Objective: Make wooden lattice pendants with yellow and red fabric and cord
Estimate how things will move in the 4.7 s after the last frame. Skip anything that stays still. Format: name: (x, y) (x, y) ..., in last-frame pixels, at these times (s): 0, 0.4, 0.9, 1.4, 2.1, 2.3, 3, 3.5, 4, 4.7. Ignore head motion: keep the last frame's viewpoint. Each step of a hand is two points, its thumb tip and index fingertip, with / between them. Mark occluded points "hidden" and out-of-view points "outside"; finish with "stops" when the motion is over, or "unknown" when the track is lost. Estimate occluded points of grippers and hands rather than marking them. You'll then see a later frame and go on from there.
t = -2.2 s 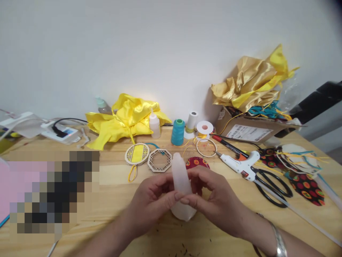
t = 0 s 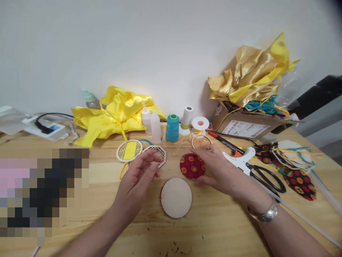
round lattice frame with red fabric: (192, 166) (192, 165) (190, 164) (178, 181) (182, 181) (178, 172) (178, 171) (181, 174) (184, 172) (181, 185)
left hand: (155, 163)/(157, 152) (158, 164)/(159, 153) (160, 165)/(161, 155) (172, 177)/(170, 178) (169, 180)/(172, 175) (158, 180)/(169, 174) (156, 181)/(169, 176) (158, 186)/(171, 181) (159, 176)/(165, 162) (171, 177)/(169, 170)
right hand: (197, 178)/(188, 152) (196, 179)/(188, 153) (194, 176)/(188, 145) (187, 200)/(177, 161) (192, 172)/(191, 174) (199, 171)/(193, 169) (199, 169)/(192, 166) (195, 158)/(199, 173) (195, 162)/(199, 170) (189, 172)/(192, 177)

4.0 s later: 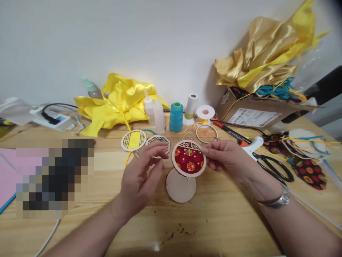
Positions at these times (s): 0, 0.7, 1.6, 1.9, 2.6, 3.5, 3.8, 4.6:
round lattice frame with red fabric: (189, 158) (186, 171) (182, 182) stops
left hand: (163, 163)/(168, 149) (175, 165)/(173, 158) (174, 180)/(176, 168) (173, 182)/(177, 171) (174, 182)/(176, 172) (179, 192)/(180, 165) (181, 197)/(184, 173) (179, 196)/(181, 175)
right hand: (200, 150)/(203, 158) (193, 161)/(196, 165) (191, 170)/(195, 172) (191, 171)/(194, 173) (192, 170)/(194, 174) (191, 189)/(185, 168) (189, 193)/(183, 174) (188, 192)/(183, 176)

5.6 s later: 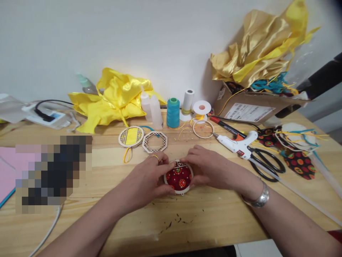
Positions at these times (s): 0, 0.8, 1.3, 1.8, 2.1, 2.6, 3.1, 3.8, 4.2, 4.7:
round lattice frame with red fabric: (178, 177) (179, 177) (182, 176) (179, 170) (176, 164) (177, 166) (180, 161) (179, 166) (180, 167) (179, 178)
left hand: (175, 186)/(179, 170) (176, 190)/(177, 146) (174, 186)/(180, 147) (179, 180)/(169, 140) (172, 168)/(178, 158) (166, 170)/(179, 162) (174, 168)/(176, 149) (175, 165)/(177, 162) (175, 166)/(177, 166) (177, 169)/(179, 158)
right hand: (187, 185)/(183, 171) (188, 184)/(181, 157) (185, 161)/(185, 166) (187, 160)/(189, 167) (187, 164)/(185, 164) (193, 165)/(184, 165) (191, 155)/(189, 160) (185, 154)/(184, 162) (186, 155)/(186, 163) (184, 164)/(187, 173)

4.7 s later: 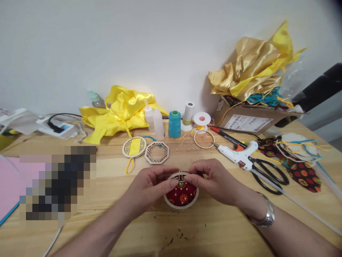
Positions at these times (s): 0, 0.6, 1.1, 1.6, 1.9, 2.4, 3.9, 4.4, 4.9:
round lattice frame with red fabric: (181, 191) (180, 192) (176, 184) (182, 177) stops
left hand: (179, 181)/(181, 170) (179, 180)/(182, 174) (174, 172)/(176, 169) (173, 170)/(174, 164) (175, 172)/(175, 166) (174, 173)/(178, 166) (172, 173)/(172, 161) (181, 186)/(175, 156) (181, 187)/(176, 156)
right hand: (186, 176)/(189, 184) (184, 177)/(186, 184) (185, 179)/(190, 186) (189, 172)/(194, 179) (189, 172)/(196, 179) (191, 172)/(189, 166) (195, 167)/(194, 160) (189, 185)/(184, 169) (187, 185)/(183, 169)

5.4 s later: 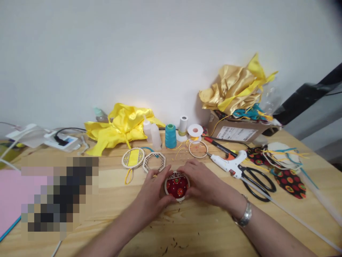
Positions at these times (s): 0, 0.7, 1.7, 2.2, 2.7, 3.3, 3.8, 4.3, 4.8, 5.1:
white reel of yellow cord: (195, 132) (195, 132) (190, 129) (191, 131) (188, 129) (187, 125) stops
left hand: (176, 195)/(173, 165) (177, 196)/(172, 162) (161, 176)/(161, 164) (161, 180)/(163, 166) (165, 184)/(166, 169) (164, 183)/(166, 168) (164, 182)/(166, 168) (163, 180)/(166, 179) (162, 181)/(158, 196) (159, 178)/(160, 168)
right hand: (182, 194)/(179, 178) (180, 195)/(178, 177) (191, 135)/(188, 123) (191, 132)/(192, 129) (188, 129)/(189, 124) (214, 138)/(217, 141) (215, 145)/(218, 141) (179, 139)/(181, 140) (167, 134)/(169, 130) (173, 133)/(176, 125)

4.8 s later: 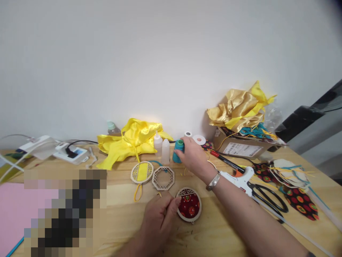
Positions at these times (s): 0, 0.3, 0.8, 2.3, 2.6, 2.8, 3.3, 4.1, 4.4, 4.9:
teal thread cone: (178, 151) (184, 150) (174, 183) (185, 151) (178, 153) stops
thin gold thread strand: (186, 171) (186, 171) (186, 171) (186, 171) (186, 171) (186, 171) (188, 174) (240, 137) (268, 170) (249, 174)
left hand: (177, 199)/(173, 216) (175, 196)/(174, 184) (178, 204)/(181, 204) unknown
right hand: (178, 149)/(180, 145) (186, 149)/(188, 141) (190, 173)/(189, 163) (186, 151)/(186, 144) (177, 151)/(179, 146) (181, 149)/(183, 144) (197, 174)/(193, 179) (247, 129)/(250, 130) (267, 159)/(267, 160) (242, 167)/(244, 174)

